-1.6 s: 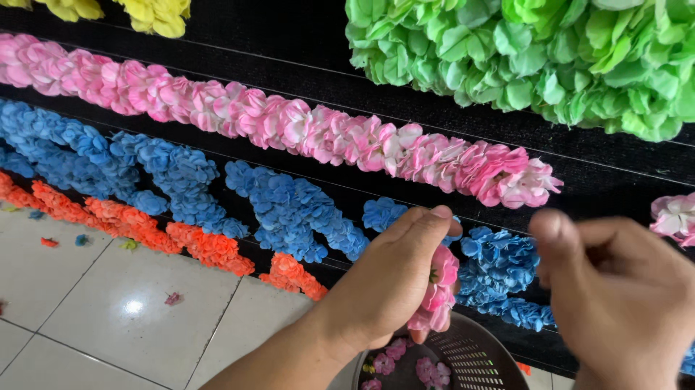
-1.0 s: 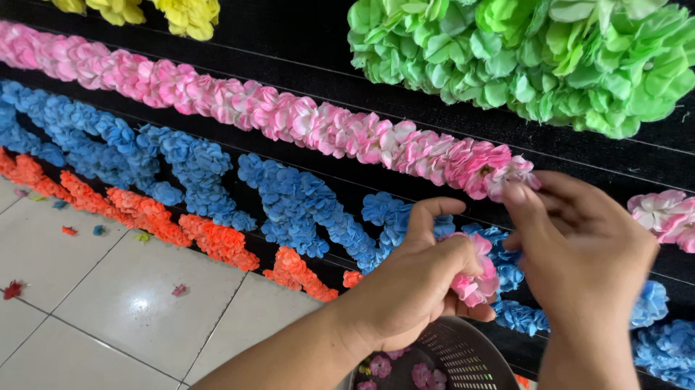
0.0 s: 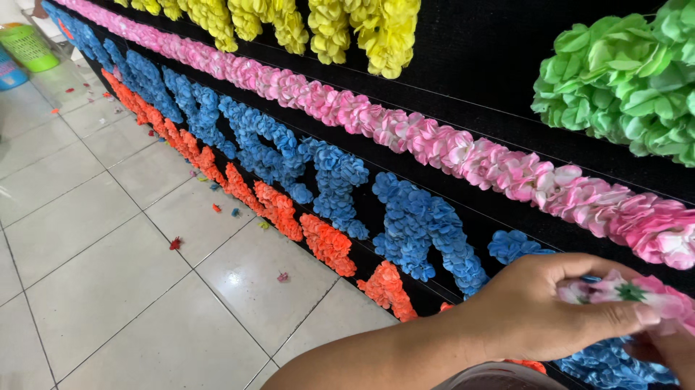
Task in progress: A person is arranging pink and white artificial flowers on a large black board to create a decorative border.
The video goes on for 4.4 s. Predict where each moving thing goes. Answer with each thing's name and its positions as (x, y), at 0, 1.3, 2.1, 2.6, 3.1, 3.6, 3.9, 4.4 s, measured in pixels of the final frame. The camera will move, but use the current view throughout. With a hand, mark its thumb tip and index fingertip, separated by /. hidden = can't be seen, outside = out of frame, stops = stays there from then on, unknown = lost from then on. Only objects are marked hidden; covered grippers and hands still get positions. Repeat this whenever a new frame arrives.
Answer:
handful of pink and white flowers: (624, 295) (632, 355) (671, 314) hidden hidden hidden hidden hidden
left hand: (644, 316)/(642, 296) (647, 334)/(613, 356) (661, 336)/(663, 297) outside outside outside outside outside
right hand: (633, 310)/(617, 299) outside outside outside outside outside outside outside

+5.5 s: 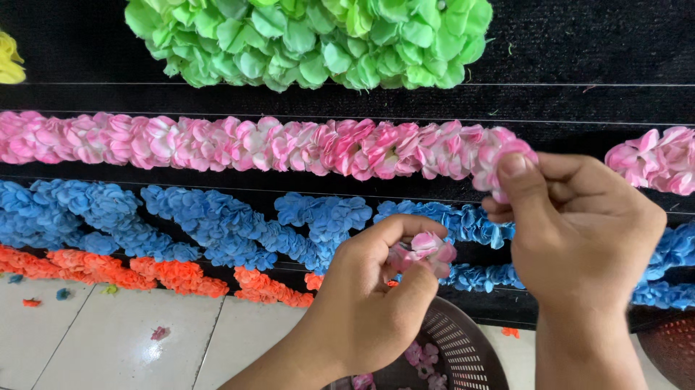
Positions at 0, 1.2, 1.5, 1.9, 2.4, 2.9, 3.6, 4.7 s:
small cluster of pink and white flowers: (649, 160) (649, 160) (649, 160) (547, 236) (539, 203) (558, 143) (568, 151) (568, 151)
left hand: (428, 270)/(451, 247) (466, 243)/(511, 155) (433, 230)/(477, 144) (578, 252)/(570, 222) (484, 240)/(552, 146) (477, 250)/(527, 144) (518, 247)/(560, 160) outside/(681, 230)
right hand: (521, 150)/(523, 161) (548, 146)/(557, 157) (649, 168)/(585, 173) (524, 261)/(520, 244) (547, 206)/(548, 199) (557, 154)/(574, 166) (664, 176)/(606, 188) outside

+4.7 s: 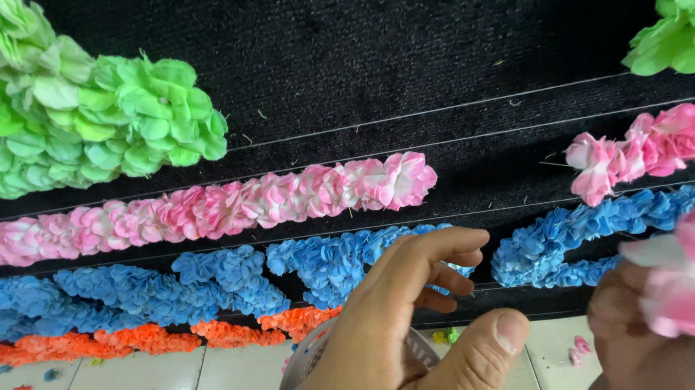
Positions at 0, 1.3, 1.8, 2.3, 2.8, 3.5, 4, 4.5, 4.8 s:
clump of pink and white flowers: (665, 276) (452, 170) (484, 172) (458, 165) hidden hidden hidden hidden hidden
bunch of bright pink and white flowers: (614, 160) (614, 160) (614, 160) (614, 160) (460, 212) (461, 221) (462, 228) (482, 233) (495, 236)
left hand: (518, 324)/(488, 245) (394, 267)/(421, 170) (412, 266)/(443, 171) (408, 256)/(457, 161) (492, 250)/(482, 208) (418, 251)/(469, 162) (468, 244)/(461, 166) (441, 269)/(472, 178) (475, 257)/(520, 180)
right hand: (686, 258)/(670, 245) (454, 158)/(467, 183) (498, 164)/(491, 175) (683, 159)/(607, 166) (506, 266)/(524, 218) (525, 167)/(530, 167) (505, 199)/(501, 211) (498, 142)/(510, 171) (552, 195)/(540, 201)

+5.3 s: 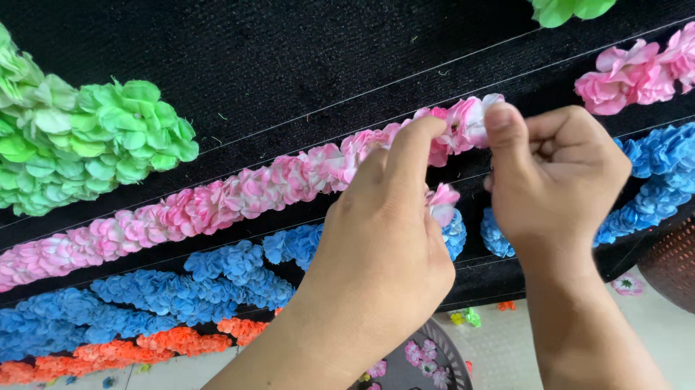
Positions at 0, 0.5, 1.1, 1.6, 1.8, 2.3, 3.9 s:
brown perforated plastic basket with pink flowers: (419, 360) (419, 360) (419, 360) (419, 360) (419, 360) (419, 360) outside
bunch of bright pink and white flowers: (441, 204) (487, 110) (494, 119) (494, 119) hidden hidden hidden
bunch of pink artificial flowers: (624, 78) (624, 78) (641, 127) (479, 185) (486, 185) (504, 184) hidden
left hand: (419, 225)/(443, 133) (440, 239)/(463, 148) (527, 239)/(508, 148) (466, 206)/(478, 170) (446, 230)/(487, 127) (474, 212)/(510, 115) (304, 367)/(306, 340)
right hand: (496, 111)/(508, 157) (484, 103)/(498, 148) (621, 149)/(597, 142) (546, 159)/(549, 152) (540, 121)/(531, 121) (516, 182)/(510, 163) (327, 330)/(330, 337)

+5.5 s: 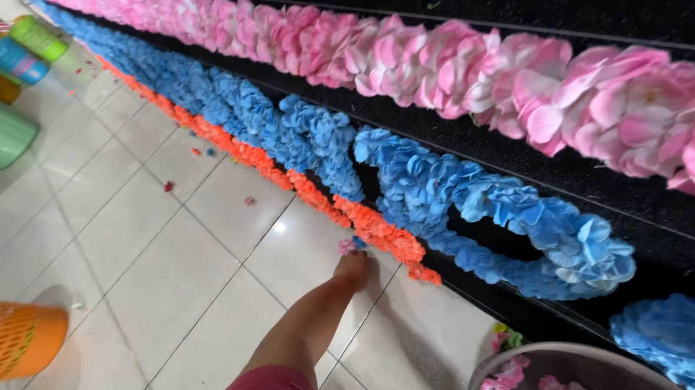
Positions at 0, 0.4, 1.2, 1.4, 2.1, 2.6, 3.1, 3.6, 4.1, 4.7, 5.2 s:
left hand: (364, 272)/(365, 257) (378, 259)/(370, 258) unknown

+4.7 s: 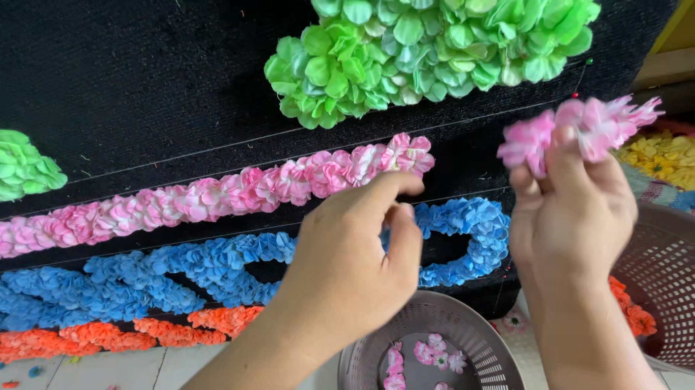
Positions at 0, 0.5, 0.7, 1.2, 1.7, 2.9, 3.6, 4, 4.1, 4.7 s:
bunch of pale pink artificial flowers: (570, 132) (415, 241) (400, 228) (408, 241) (458, 179) hidden hidden hidden hidden hidden
tuft of pink and white flowers: hidden (606, 125) (606, 125) (606, 125) (606, 125) (459, 214) (474, 275) (418, 283) (429, 241) hidden
left hand: (406, 221)/(422, 196) (412, 234)/(413, 231) (392, 221)/(400, 217) (404, 225)/(423, 167) (410, 234)/(443, 157) (449, 221)/(445, 221) (453, 283)/(461, 287) (412, 287)/(428, 260) (431, 245)/(441, 223) (440, 236)/(444, 155)
right hand: (554, 135)/(553, 136) (457, 193)/(456, 188) (437, 164)/(438, 164) (465, 169)/(464, 174) (462, 187)/(463, 182) (488, 199)/(489, 201) (518, 225)/(511, 235) (604, 199)/(593, 184) (511, 335)/(471, 276) (494, 160)/(493, 173)

